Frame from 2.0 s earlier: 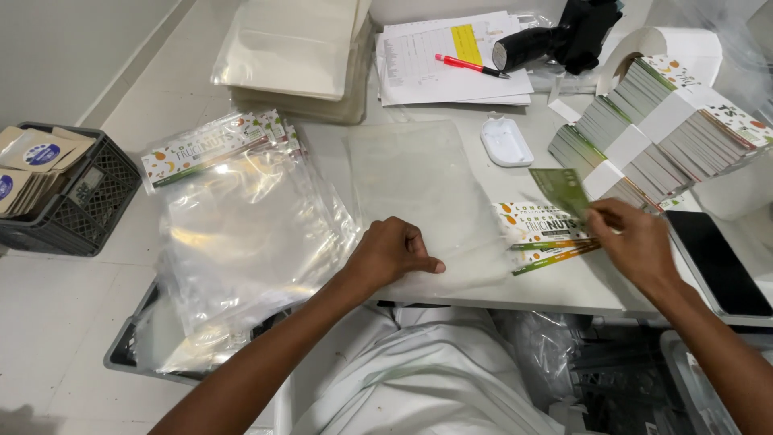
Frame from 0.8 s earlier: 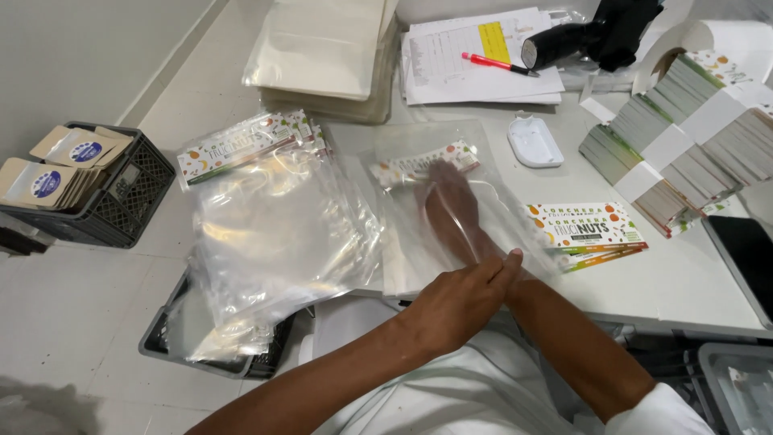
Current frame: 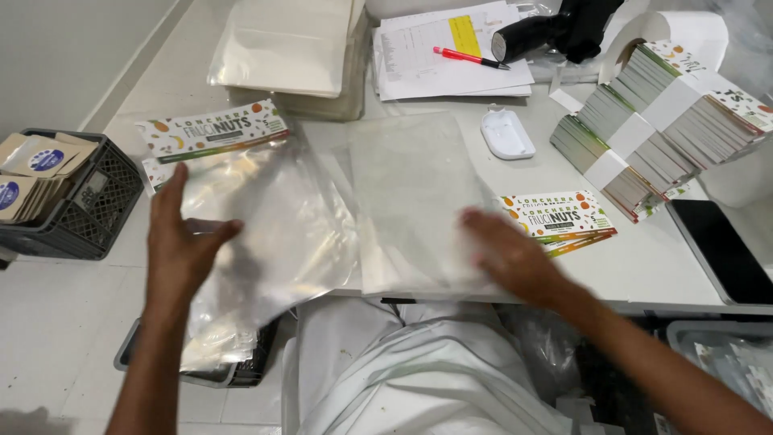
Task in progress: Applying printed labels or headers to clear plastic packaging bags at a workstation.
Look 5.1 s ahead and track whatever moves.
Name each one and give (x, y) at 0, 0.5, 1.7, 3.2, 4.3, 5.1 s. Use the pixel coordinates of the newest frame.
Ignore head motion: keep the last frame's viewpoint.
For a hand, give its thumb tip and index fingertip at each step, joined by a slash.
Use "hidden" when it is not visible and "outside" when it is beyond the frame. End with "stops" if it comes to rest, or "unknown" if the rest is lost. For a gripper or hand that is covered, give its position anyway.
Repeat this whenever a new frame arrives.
printed FruciNuts header card: (213, 128) (210, 154) (210, 154) hidden hidden hidden
clear plastic bag: (254, 211) (245, 224) (245, 224) hidden hidden hidden
printed FruciNuts header card: (558, 217) (596, 295) (410, 164) (215, 154) (206, 156) (206, 156)
clear plastic bag: (417, 199) (422, 203) (438, 213) (251, 222) stops
printed FruciNuts header card: hidden (551, 207) (551, 207) (558, 226) (468, 288) (398, 162)
left hand: (240, 225)/(179, 165) (440, 292)/(427, 251) (473, 267)/(491, 251) (206, 235)/(156, 193) (453, 258)/(462, 242) (479, 287)/(479, 254)
right hand: (471, 261)/(466, 222) (605, 319)/(597, 279) (405, 184)/(412, 160) (548, 281)/(565, 226) (490, 287)/(465, 278) (392, 186)/(411, 156)

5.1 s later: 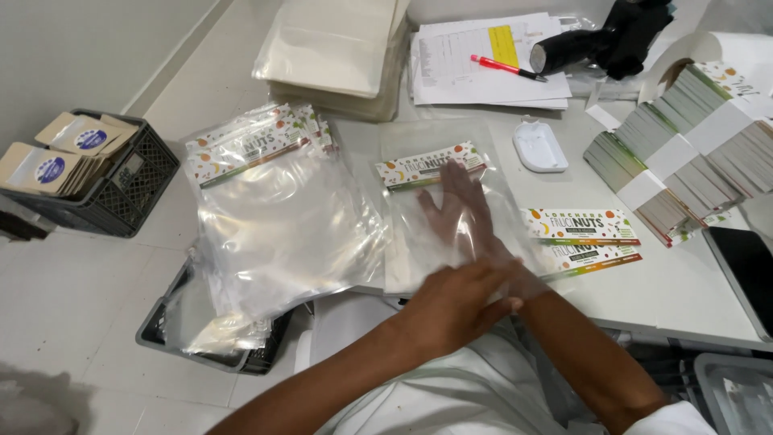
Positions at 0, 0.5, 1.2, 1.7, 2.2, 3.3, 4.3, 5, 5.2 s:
printed FruciNuts header card: (430, 167) (287, 120) (250, 141) stops
clear plastic bag: (453, 224) (315, 200) (290, 211) (281, 208) stops
printed FruciNuts header card: (586, 256) (586, 256) (586, 256) (586, 256) (586, 256) (577, 255) (480, 251) (431, 155) (431, 154)
clear plastic bag: hidden (473, 192) (473, 192) (473, 192) (473, 192) (457, 202) (446, 208) (443, 206) (451, 202)
left hand: (505, 297)/(507, 265) (310, 211)/(246, 148) (319, 175)/(256, 132) (392, 160)/(411, 110) (427, 192)/(468, 170) (421, 276)/(426, 280) (461, 259)/(470, 249) (472, 248)/(494, 225) (479, 249)/(503, 224)
right hand: (422, 190)/(443, 162) (434, 283)/(416, 250) (512, 164)/(520, 147) (418, 281)/(418, 180) (438, 218)/(444, 147) (611, 269)/(608, 252) (488, 273)/(470, 268) (445, 216)/(435, 198) (446, 214)/(437, 198)

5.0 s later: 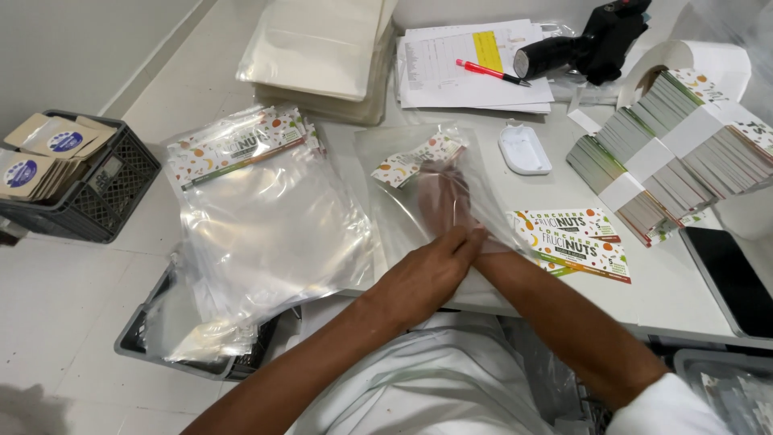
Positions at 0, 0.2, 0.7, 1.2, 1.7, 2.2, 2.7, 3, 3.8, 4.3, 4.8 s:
printed FruciNuts header card: (420, 160) (421, 158) (410, 159) (413, 166) (407, 164) (409, 169) (409, 165) (411, 160) (319, 119) (241, 148) (239, 150)
clear plastic bag: (435, 211) (442, 208) (432, 210) (450, 225) (444, 222) (440, 226) (441, 224) (437, 224) (338, 211) (281, 220) (280, 218)
printed FruciNuts header card: hidden hidden hidden hidden hidden hidden hidden hidden (488, 286) (564, 232) (586, 240)
left hand: (463, 252)/(484, 229) (470, 253)/(493, 228) (471, 261)/(500, 237) (380, 151)/(334, 161) (365, 162)/(362, 172) (369, 170)/(367, 182) (366, 170)/(365, 182) (361, 164)/(361, 174) (256, 137)/(265, 145) (186, 160)/(158, 158) (423, 291)/(421, 297)
right hand: (435, 220)/(425, 202) (436, 218)/(426, 202) (452, 235)/(444, 221) (452, 244)/(444, 231) (422, 211)/(415, 196) (412, 194)/(406, 179) (414, 181)/(403, 170) (434, 212)/(421, 194) (502, 298)/(495, 271) (574, 237)/(570, 231) (585, 263)/(591, 252)

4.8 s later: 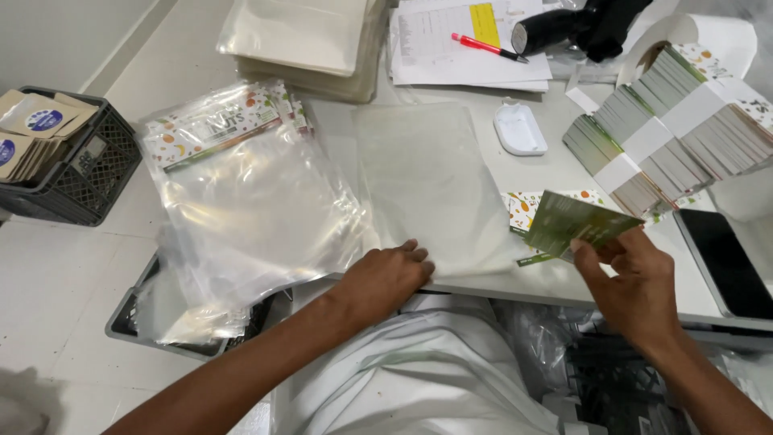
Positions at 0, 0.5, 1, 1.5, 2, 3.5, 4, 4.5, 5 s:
printed FruciNuts header card: (580, 225) (474, 313) (460, 218) (426, 148) (395, 134) (223, 117) stops
clear plastic bag: (429, 191) (425, 190) (424, 193) (441, 199) (429, 203) (252, 193) stops
printed FruciNuts header card: hidden (566, 206) (566, 206) (566, 206) (566, 206) (545, 217) (514, 311) (436, 177) (410, 139)
left hand: (412, 276)/(410, 281) (437, 259)/(417, 256) (448, 246)/(464, 229) (474, 268)/(489, 254) (406, 208)/(356, 162) (434, 261)/(410, 255) (443, 258)/(416, 252) (468, 247)/(481, 226) (467, 263)/(490, 234)
right hand: (577, 248)/(584, 237) (479, 316)/(463, 302) (467, 237)/(452, 221) (424, 167)/(428, 144) (404, 195)/(408, 149) (572, 244)/(569, 225) (518, 303)/(486, 287) (442, 196)/(431, 180) (395, 171)/(413, 148)

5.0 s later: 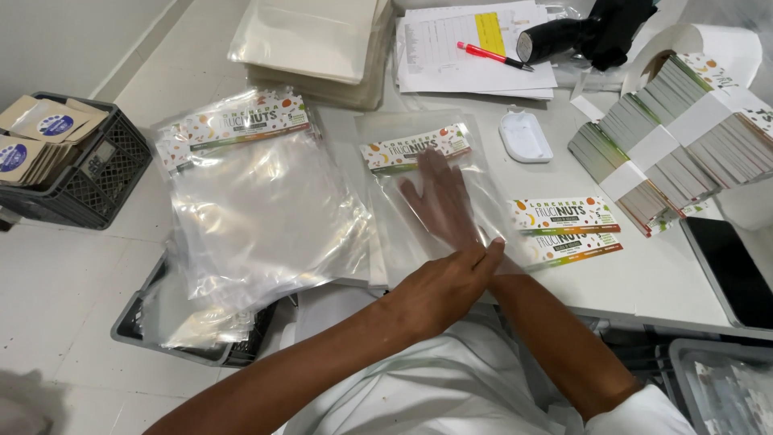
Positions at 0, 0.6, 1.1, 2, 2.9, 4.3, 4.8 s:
printed FruciNuts header card: (417, 149) (340, 120) (235, 129) stops
clear plastic bag: (437, 205) (366, 212) (273, 201) (265, 204) stops
printed FruciNuts header card: hidden hidden (574, 264) (562, 294) (463, 296) (415, 149) (352, 116)
clear plastic bag: hidden hidden (434, 198) (435, 198) (427, 195) (439, 206) (378, 212)
left hand: (473, 272)/(496, 243) (342, 201)/(298, 138) (283, 195)/(243, 144) (439, 269)/(417, 260) (435, 253)/(447, 241) (472, 280)/(489, 250) (359, 203)/(310, 139)
right hand: (401, 179)/(419, 157) (391, 258)/(391, 204) (561, 320)/(582, 259) (625, 281)/(585, 256) (487, 289)/(459, 278) (405, 174)/(427, 145) (400, 249)/(406, 201)

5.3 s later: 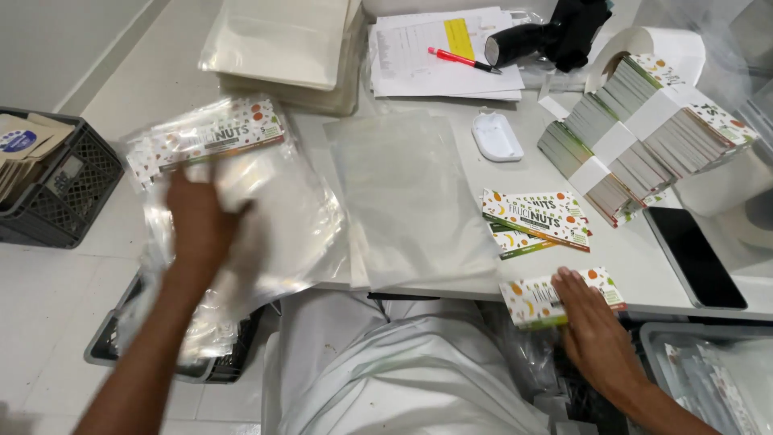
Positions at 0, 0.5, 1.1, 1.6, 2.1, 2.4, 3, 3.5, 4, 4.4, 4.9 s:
printed FruciNuts header card: (560, 297) (507, 359) (416, 197) (393, 157) (334, 146) (218, 128) stops
clear plastic bag: (413, 199) (405, 196) (401, 201) (412, 209) (360, 229) (251, 211) (241, 210) stops
printed FruciNuts header card: (536, 219) (536, 219) (536, 219) (536, 219) (536, 219) (540, 221) (584, 269) (447, 298) (441, 261) (403, 158) (385, 160)
clear plastic bag: hidden hidden hidden hidden hidden (412, 204) (412, 199) (400, 196) (407, 198) (424, 214) (418, 224)
left hand: (262, 212)/(228, 160) (404, 272)/(402, 279) (435, 249)/(449, 235) (451, 273)/(467, 248) (343, 224)/(294, 166) (216, 204)/(150, 135) (391, 279)/(394, 289) (419, 261)/(422, 246) (430, 260)/(442, 239) (470, 262)/(489, 241) (423, 265)/(382, 207)
right hand: (566, 324)/(556, 278) (506, 343)/(480, 322) (427, 216)/(414, 215) (383, 191)/(397, 164) (362, 252)/(365, 200) (499, 249)/(513, 212) (603, 278)/(601, 268) (459, 301)/(442, 290) (448, 274)/(435, 260) (418, 189)/(410, 169) (377, 193)/(395, 157)

